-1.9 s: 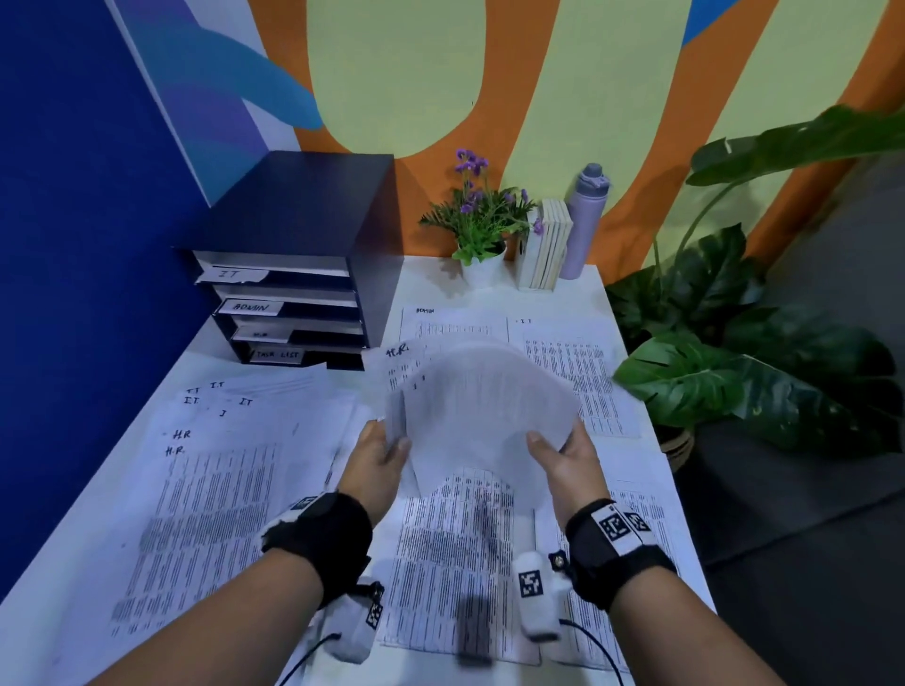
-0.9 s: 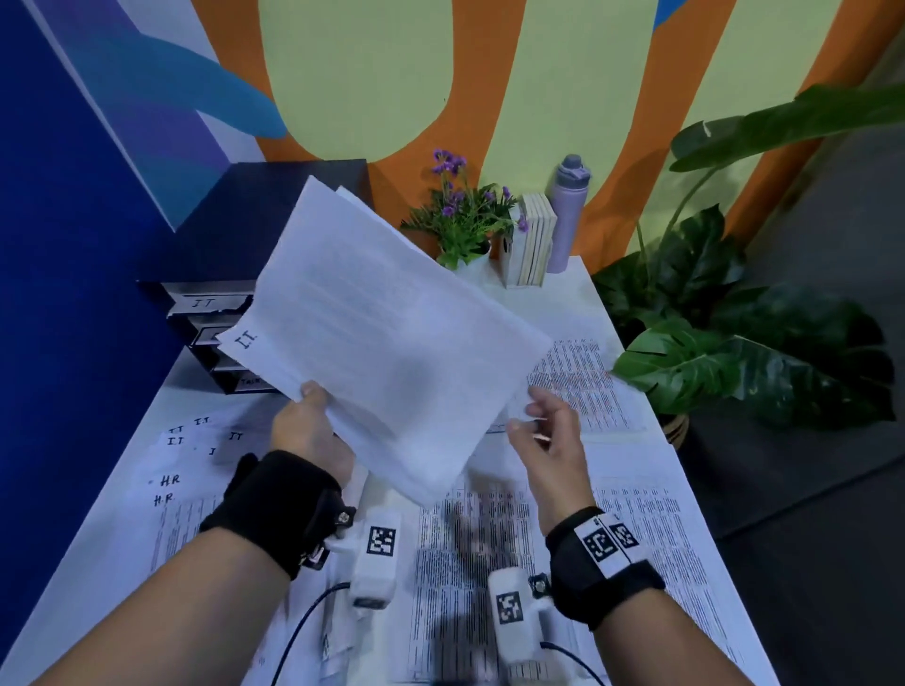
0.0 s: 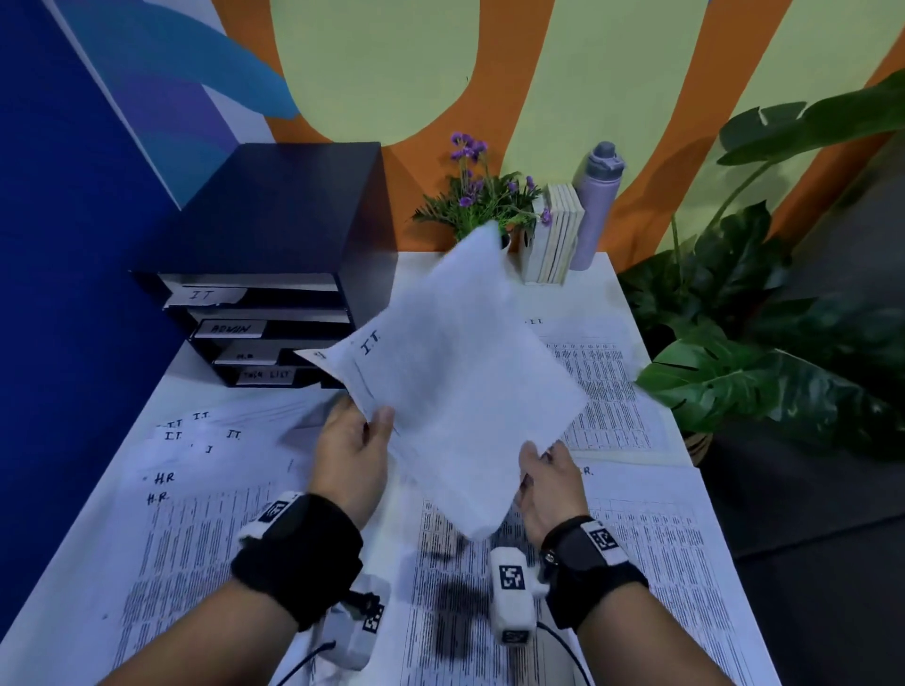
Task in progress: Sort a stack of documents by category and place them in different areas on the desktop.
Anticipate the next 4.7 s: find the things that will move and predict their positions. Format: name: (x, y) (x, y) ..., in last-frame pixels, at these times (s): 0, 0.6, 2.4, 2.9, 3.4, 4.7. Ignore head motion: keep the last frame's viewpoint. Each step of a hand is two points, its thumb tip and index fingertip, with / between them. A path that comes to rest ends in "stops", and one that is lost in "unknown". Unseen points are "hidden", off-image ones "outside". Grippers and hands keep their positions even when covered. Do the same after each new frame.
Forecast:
faintly printed sheet marked IT: (455, 379) (441, 421) (601, 369) (593, 376) stops
printed table sheet marked HR: hidden (392, 334) (384, 467) (391, 461) (456, 483) (632, 556)
left hand: (384, 406)/(394, 400) (350, 401)/(367, 391) (346, 451)/(360, 419) (351, 448)/(374, 416) (414, 471)/(427, 425) (453, 611)/(466, 539)
right hand: (520, 447)/(522, 447) (522, 405)/(549, 354) (622, 426)/(654, 412) (600, 426)/(632, 433) (506, 481)/(518, 448) (573, 577)/(574, 521)

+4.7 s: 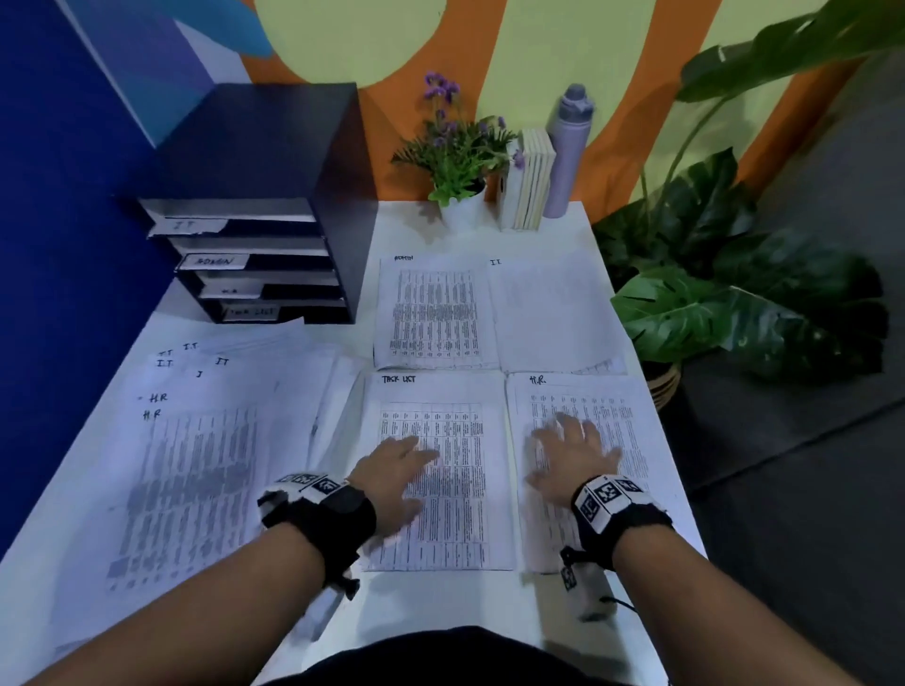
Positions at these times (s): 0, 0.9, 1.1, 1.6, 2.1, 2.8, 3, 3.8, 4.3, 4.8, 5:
printed table sheets marked HR: (187, 488) (187, 488) (187, 488) (208, 498) (263, 482) (283, 446) (283, 438) (163, 356) (221, 340) (536, 411) (598, 441)
left hand: (422, 500)/(435, 443) (194, 511)/(166, 473) (187, 510)/(178, 480) (179, 505)/(142, 458) (172, 488)/(140, 442) (169, 490)/(158, 436) (147, 481)/(154, 447) (161, 397)/(141, 360) (177, 353)/(183, 349) (299, 451)/(280, 403) (296, 462)/(281, 425)
right hand: (530, 473)/(534, 431) (285, 477)/(291, 484) (253, 490)/(272, 487) (291, 488)/(291, 487) (320, 451)/(334, 462) (334, 433)/(375, 426) (334, 434)/(372, 426) (256, 405)/(253, 389) (330, 382)/(342, 362) (607, 421)/(609, 423) (678, 459)/(674, 465)

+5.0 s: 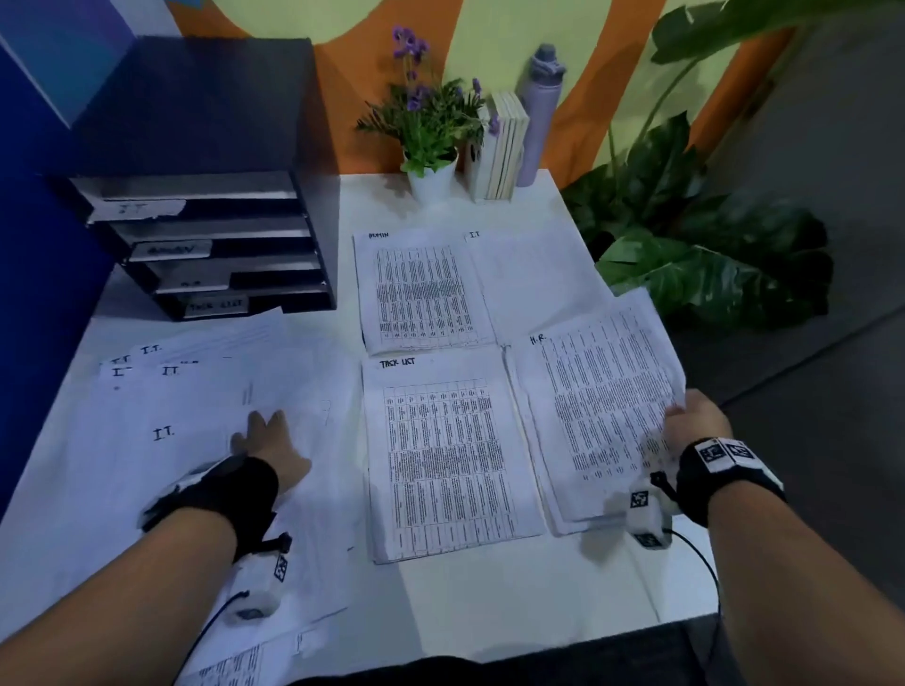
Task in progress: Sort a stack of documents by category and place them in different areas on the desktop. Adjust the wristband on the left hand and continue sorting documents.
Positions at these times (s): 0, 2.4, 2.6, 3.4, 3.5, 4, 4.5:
printed table sheets marked HR: (604, 403) (562, 420) stops
bunch of sheets marked IT: (212, 474) (212, 474) (212, 474) (212, 474) (212, 474) (246, 515) (247, 466)
right hand: (681, 411)/(677, 417) (94, 473)/(104, 487) (53, 504)/(12, 438) (184, 440)/(166, 396) (273, 439)/(279, 440) (321, 463)/(334, 444) (353, 409)/(362, 422)

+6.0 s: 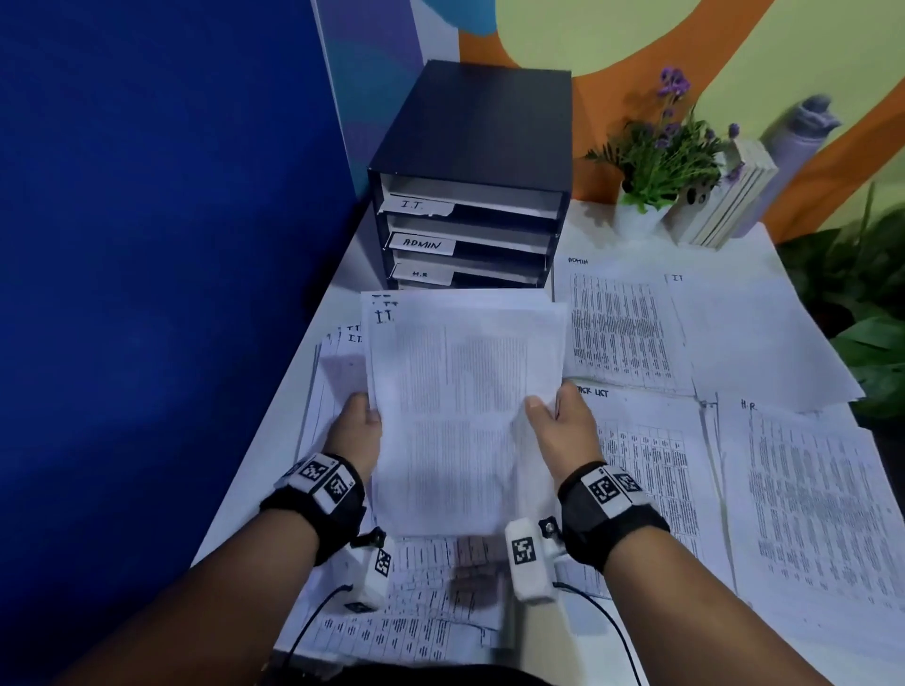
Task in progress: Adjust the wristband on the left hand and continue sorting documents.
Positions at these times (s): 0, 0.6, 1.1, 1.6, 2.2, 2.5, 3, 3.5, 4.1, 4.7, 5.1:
bunch of sheets marked IT: (461, 410) (478, 341) (662, 302) (797, 334) (762, 339) stops
bunch of sheets marked ADMIN: hidden hidden (433, 450) (433, 450) (433, 450) (433, 450) (428, 468) (460, 466) (496, 452) (486, 450) (484, 407)
left hand: (369, 409)/(378, 409) (405, 357)/(388, 338) (501, 380)/(469, 341) (462, 446)/(434, 396) (449, 431)/(420, 395) (402, 456)/(365, 409) (362, 445)/(354, 417) (376, 433)/(363, 420) (385, 414)/(379, 404) (388, 382)/(386, 397) (367, 331)/(383, 344)
right hand: (529, 395)/(538, 397) (554, 410)/(566, 389) (710, 405)/(703, 407) (786, 409)/(803, 418) (754, 402)/(769, 388) (559, 418)/(554, 404) (492, 458)/(502, 442) (552, 454)/(555, 460) (575, 448)/(584, 448) (560, 444)/(573, 410) (562, 394)/(578, 365)

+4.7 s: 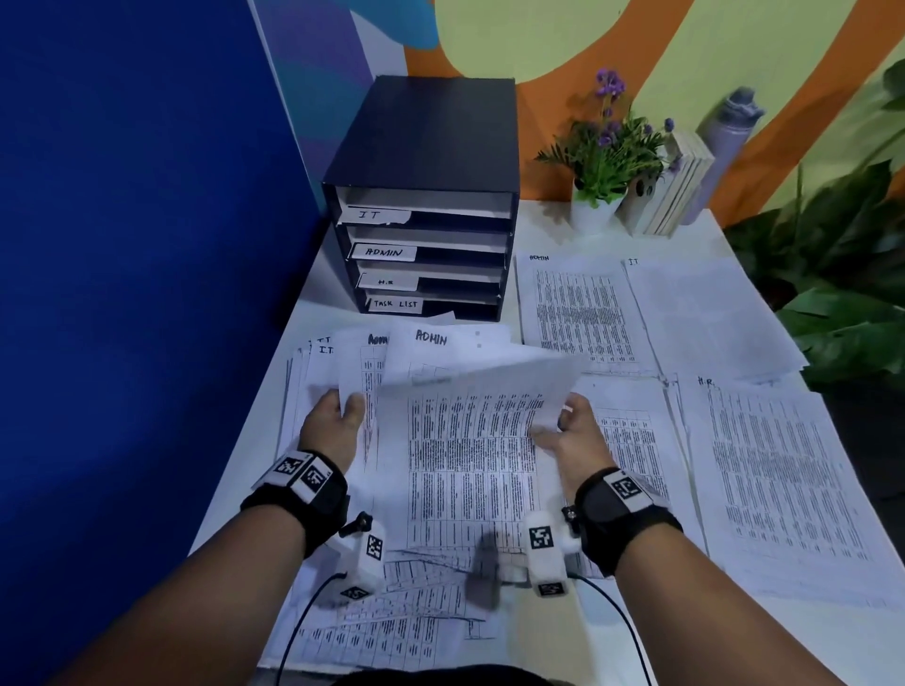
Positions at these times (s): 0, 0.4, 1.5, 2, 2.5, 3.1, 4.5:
bunch of sheets marked ADMIN: (460, 446) (452, 403) (620, 315) (582, 311) (599, 289) stops
printed table sheets marked HR: hidden hidden (418, 431) (418, 431) (419, 443) (461, 438) (477, 424)
left hand: (358, 389)/(359, 404) (332, 340)/(351, 352) (421, 440)/(397, 385) (421, 441)/(398, 394) (389, 455)/(336, 409) (377, 455)/(376, 463) (374, 439)/(363, 421)
right hand: (531, 434)/(540, 399) (527, 384)/(538, 355) (666, 386)/(663, 390) (644, 347)/(663, 336) (484, 435)/(483, 440) (522, 442)/(528, 455) (543, 432)/(540, 429)

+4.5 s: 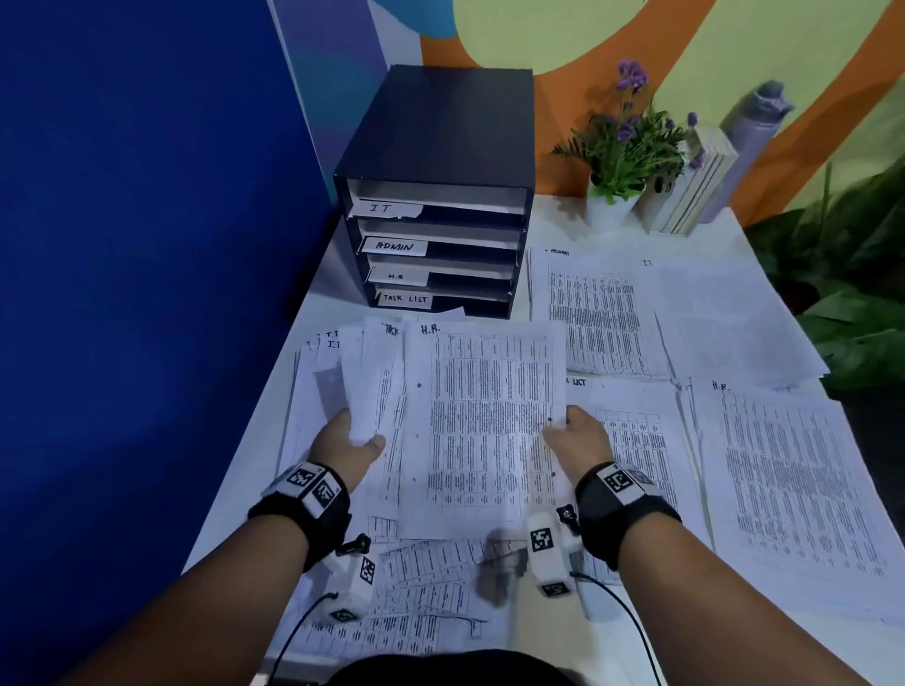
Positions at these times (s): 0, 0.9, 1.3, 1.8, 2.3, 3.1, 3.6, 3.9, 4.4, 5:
printed table sheets marked HR: (484, 424) (681, 413) (773, 472) (808, 477) stops
bunch of sheets marked TASK LIST: (379, 410) (586, 400) (664, 412) (714, 426) (695, 424) (723, 344) (701, 405) (645, 483) (630, 470) (630, 470)
printed sheet marked TASK LIST: hidden (456, 459) (456, 459) (456, 459) (456, 459) (456, 459) (456, 459) (456, 459) (456, 459) (470, 488)
left hand: (380, 435)/(370, 417) (534, 394)/(523, 375) (574, 402)/(552, 390) (603, 390)/(585, 387) (560, 406)/(555, 388) (589, 358)/(570, 324) (557, 382)/(550, 353) (469, 448)/(437, 404) (431, 452)/(393, 417) (391, 465)/(366, 428)
right hand: (551, 433)/(548, 430) (756, 421)/(758, 427) (883, 484)/(876, 483) (714, 406)/(713, 411) (728, 412)/(727, 425) (711, 371)/(745, 337) (724, 394)/(739, 360) (679, 466)/(688, 426) (629, 465)/(616, 437) (507, 433)/(518, 427)

